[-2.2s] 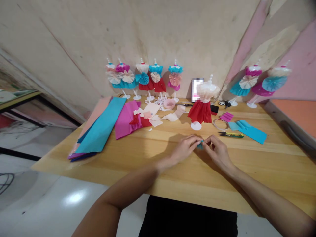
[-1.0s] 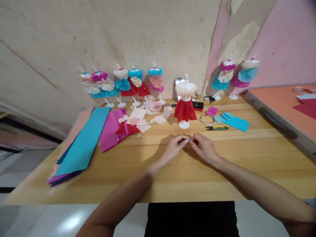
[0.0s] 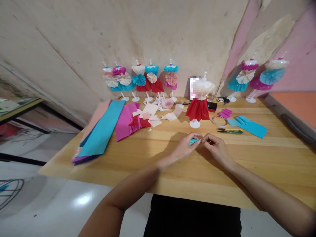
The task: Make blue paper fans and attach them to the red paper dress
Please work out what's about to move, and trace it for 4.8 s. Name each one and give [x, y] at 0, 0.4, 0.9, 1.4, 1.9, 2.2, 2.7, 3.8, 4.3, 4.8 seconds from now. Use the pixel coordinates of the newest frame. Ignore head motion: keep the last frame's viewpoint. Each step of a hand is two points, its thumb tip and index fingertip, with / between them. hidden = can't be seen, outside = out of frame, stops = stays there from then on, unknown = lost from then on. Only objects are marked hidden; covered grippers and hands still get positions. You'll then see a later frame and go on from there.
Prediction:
left hand: [199, 142]/[202, 138] [199, 139]/[198, 139] [202, 144]/[201, 136] [199, 141]/[200, 139] [200, 143]/[201, 141] [200, 143]/[201, 140] [200, 142]/[201, 140] [199, 141]/[200, 141] [198, 141]/[197, 141] [198, 144]/[197, 143]

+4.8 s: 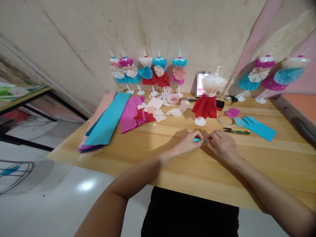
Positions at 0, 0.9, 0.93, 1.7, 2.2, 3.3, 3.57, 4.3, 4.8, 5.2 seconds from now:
left hand: [204, 142]/[203, 141] [203, 139]/[203, 138] [203, 139]/[203, 138] [207, 142]/[205, 139] [207, 139]/[206, 138] [206, 139]/[206, 135] [209, 142]/[205, 132] [205, 137]/[204, 138] [204, 138]/[204, 139] [201, 137]/[202, 137]
right hand: [209, 140]/[209, 141] [206, 140]/[206, 139] [206, 139]/[206, 139] [207, 138]/[209, 141] [210, 140]/[207, 135] [211, 139]/[209, 138] [211, 139]/[209, 138] [209, 139]/[207, 135] [210, 140]/[207, 137] [207, 142]/[206, 140]

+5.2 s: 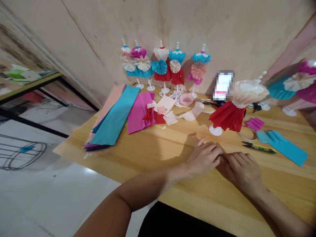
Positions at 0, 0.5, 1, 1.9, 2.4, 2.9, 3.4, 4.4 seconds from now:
small pleated blue paper fan: hidden hidden hidden hidden [227, 153] [234, 146] [230, 145] [230, 142]
thin roll of tape: [247, 132] [247, 132] [247, 132] [247, 132] [247, 133] [247, 133] [252, 135] [236, 158]
left hand: [220, 156]/[221, 155] [223, 158]/[222, 158] [218, 157]/[217, 158] [223, 159]/[224, 159] [233, 155]/[231, 157] [244, 147]/[240, 148] [236, 145]/[235, 145] [236, 142]/[235, 143]
right hand: [225, 161]/[224, 158] [229, 161]/[226, 160] [226, 160]/[224, 161] [228, 161]/[228, 162] [247, 133]/[246, 133] [245, 138]/[242, 138] [261, 136]/[259, 138] [242, 142]/[240, 144]

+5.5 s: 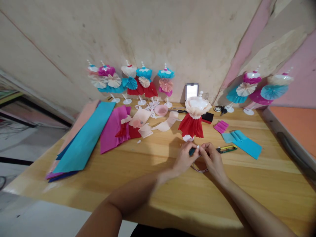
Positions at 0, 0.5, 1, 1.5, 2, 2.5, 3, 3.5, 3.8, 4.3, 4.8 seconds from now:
thin roll of tape: [200, 163] [200, 164] [200, 164] [201, 161] [201, 159] stops

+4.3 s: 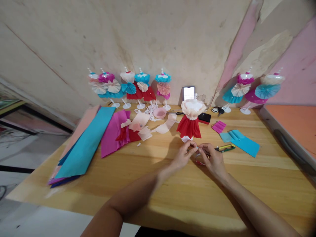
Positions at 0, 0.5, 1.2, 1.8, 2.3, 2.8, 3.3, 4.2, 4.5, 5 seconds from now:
thin roll of tape: [200, 157] [201, 158] [201, 160] [203, 163] [202, 163] [202, 164] [202, 165] [201, 163] stops

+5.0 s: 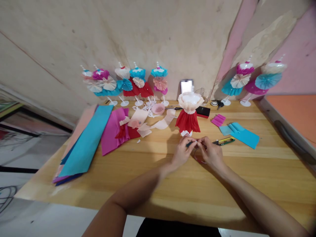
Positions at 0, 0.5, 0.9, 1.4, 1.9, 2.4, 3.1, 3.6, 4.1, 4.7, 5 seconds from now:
small pleated blue paper fan: [191, 144] [193, 141] [192, 142] [193, 143] [191, 145] [192, 145] [195, 153] [192, 143] stops
right hand: [199, 144]/[199, 144] [201, 144]/[201, 143] [200, 145]/[200, 143] [201, 143]/[202, 142] [202, 144]/[201, 143] [202, 144]/[201, 143] [200, 145]/[200, 144] [202, 143]/[202, 143] [202, 144]/[202, 143] [201, 144]/[202, 143] [201, 144]/[201, 137]

